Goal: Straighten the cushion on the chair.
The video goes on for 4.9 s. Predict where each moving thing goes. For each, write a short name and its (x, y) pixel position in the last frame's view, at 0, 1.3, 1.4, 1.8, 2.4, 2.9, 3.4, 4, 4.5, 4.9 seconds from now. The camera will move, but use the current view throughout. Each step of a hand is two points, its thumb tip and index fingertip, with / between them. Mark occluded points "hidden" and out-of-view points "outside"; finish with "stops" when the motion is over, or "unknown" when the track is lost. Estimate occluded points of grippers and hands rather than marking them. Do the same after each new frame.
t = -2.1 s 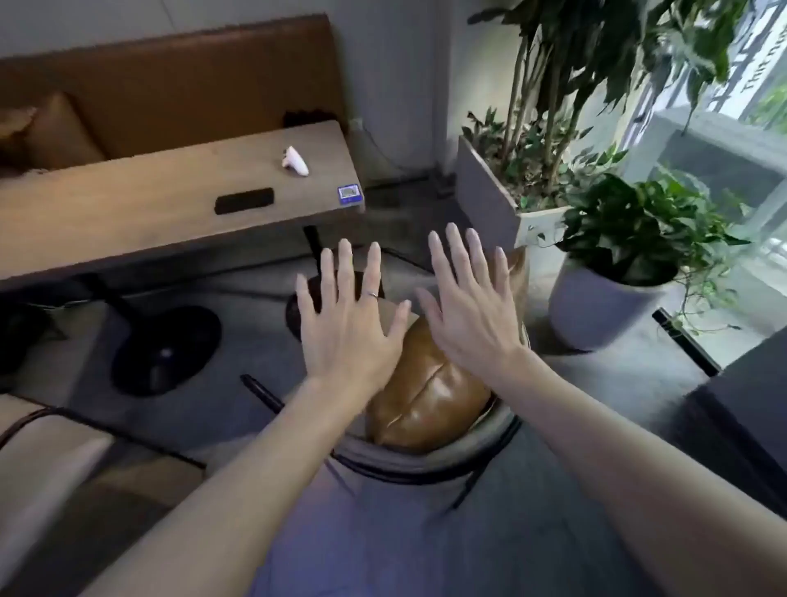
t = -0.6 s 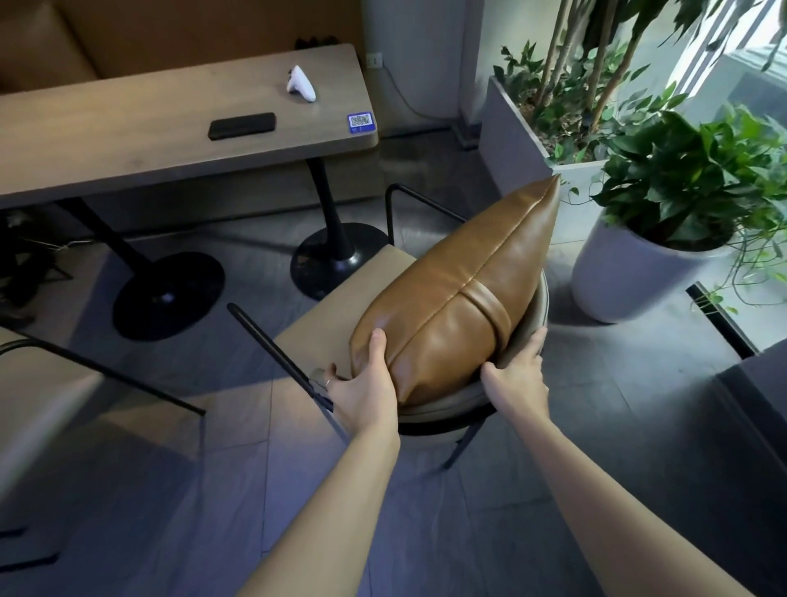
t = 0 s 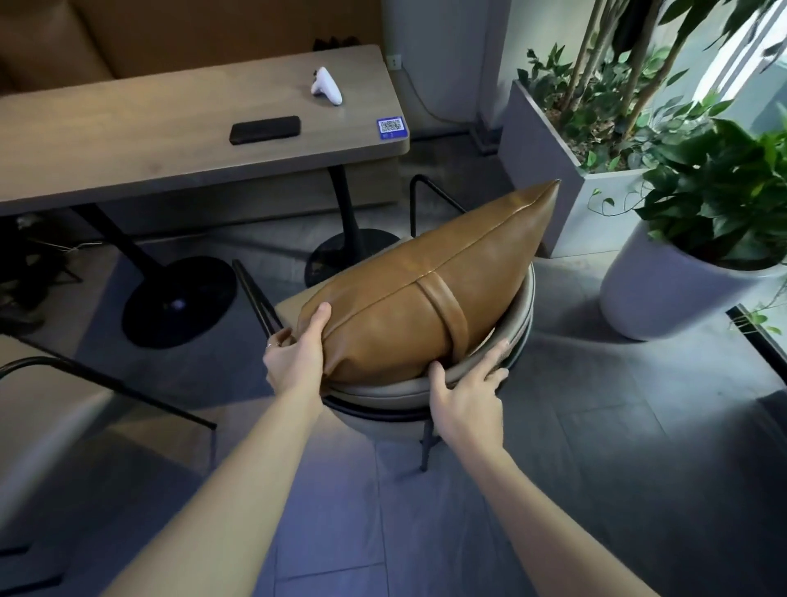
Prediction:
brown leather cushion: (421, 302) (309, 252) (296, 245) (259, 235) (259, 235) (255, 219) (263, 206) (283, 213) (284, 221) (283, 226)
grey chair with black metal frame: (400, 382) (316, 327) (312, 323) (305, 316) (313, 325) (305, 318) (318, 320) (331, 336) (323, 341) (324, 347)
left hand: (328, 297)/(295, 326) (209, 231)/(198, 238) (193, 222)/(188, 228) (221, 230)/(199, 209) (328, 276)/(309, 198) (323, 258)/(302, 192) (379, 217)/(355, 162) (398, 214)/(371, 175) (400, 217)/(373, 178) (402, 223)/(375, 184)
right hand: (437, 364)/(508, 341) (287, 316)/(352, 306) (274, 310)/(338, 301) (248, 297)/(310, 292) (322, 294)/(366, 294) (301, 287)/(363, 296) (369, 254)/(400, 230) (388, 257)/(406, 235) (390, 249)/(404, 241) (388, 255)/(410, 242)

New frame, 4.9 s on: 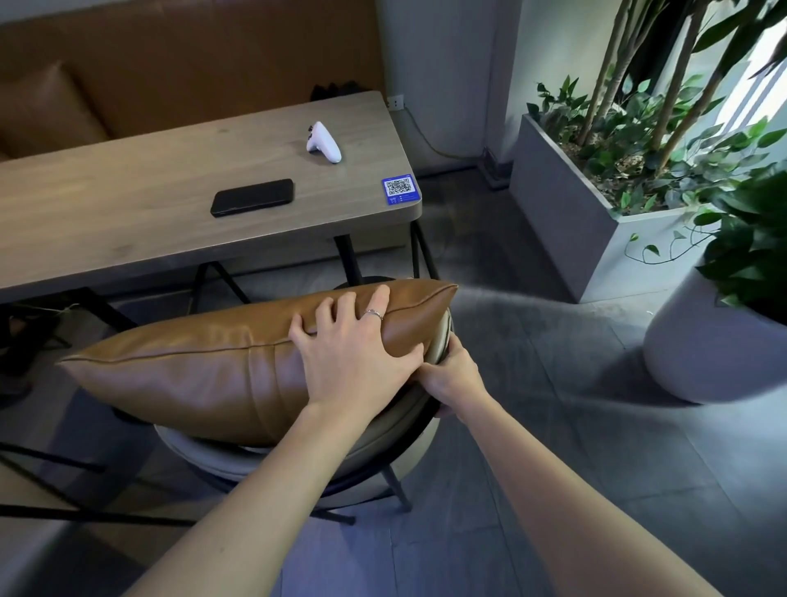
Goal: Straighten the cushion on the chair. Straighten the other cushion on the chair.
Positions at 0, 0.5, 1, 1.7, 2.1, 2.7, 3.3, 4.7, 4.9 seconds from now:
brown leather cushion: (258, 361) (248, 358) (247, 356) (275, 361) (325, 355) (357, 318) stops
grey chair with black metal frame: (326, 455) (314, 451) (314, 451) (333, 443) (327, 403) stops
grey chair with black metal frame: (31, 523) (31, 523) (31, 523) (31, 523) (31, 523) (31, 523) (31, 523) outside outside
left hand: (422, 338)/(383, 283) (408, 323)/(379, 278) (407, 323)/(378, 280) (385, 320)/(364, 283) (162, 301)/(161, 263) unknown
right hand: (404, 363)/(429, 337) (405, 378)/(440, 335) (403, 379)/(440, 334) (416, 375)/(435, 364) (328, 336)/(353, 313) unknown

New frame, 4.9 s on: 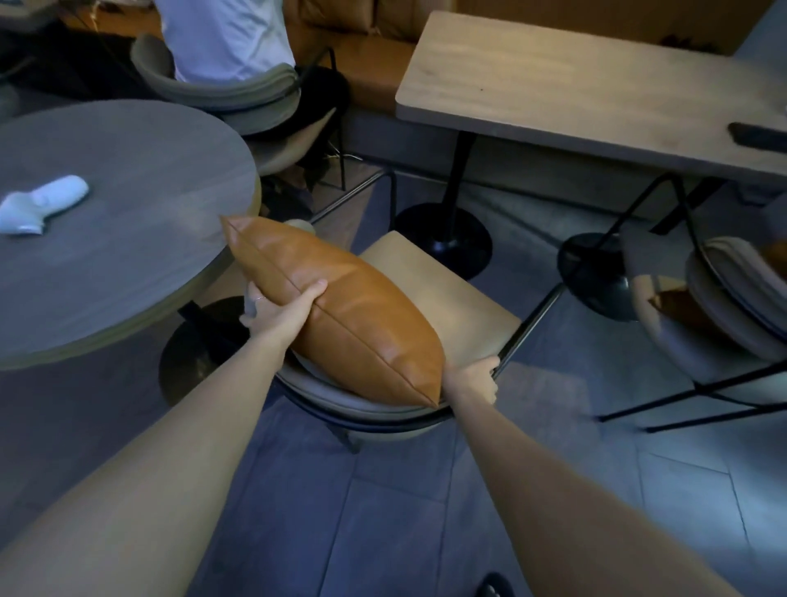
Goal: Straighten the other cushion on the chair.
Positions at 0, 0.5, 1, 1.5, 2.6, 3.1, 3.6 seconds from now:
tan leather cushion: (338, 308) (379, 273) (457, 250) (458, 246) (473, 228) (476, 226) (480, 227)
grey chair with black metal frame: (393, 357) (400, 343) (431, 327) (441, 325) (462, 316) (470, 312) (473, 313)
left hand: (327, 279)/(253, 280) (374, 249)/(301, 262) (455, 224)/(378, 259) (412, 206)/(360, 239) (407, 190)/(380, 210) stops
right hand: (445, 361)/(489, 366) (477, 307)/(511, 304) (552, 254)/(569, 239) (535, 289)/(564, 283) (450, 266)/(477, 281) (457, 270)/(476, 281) (461, 268)/(474, 282)

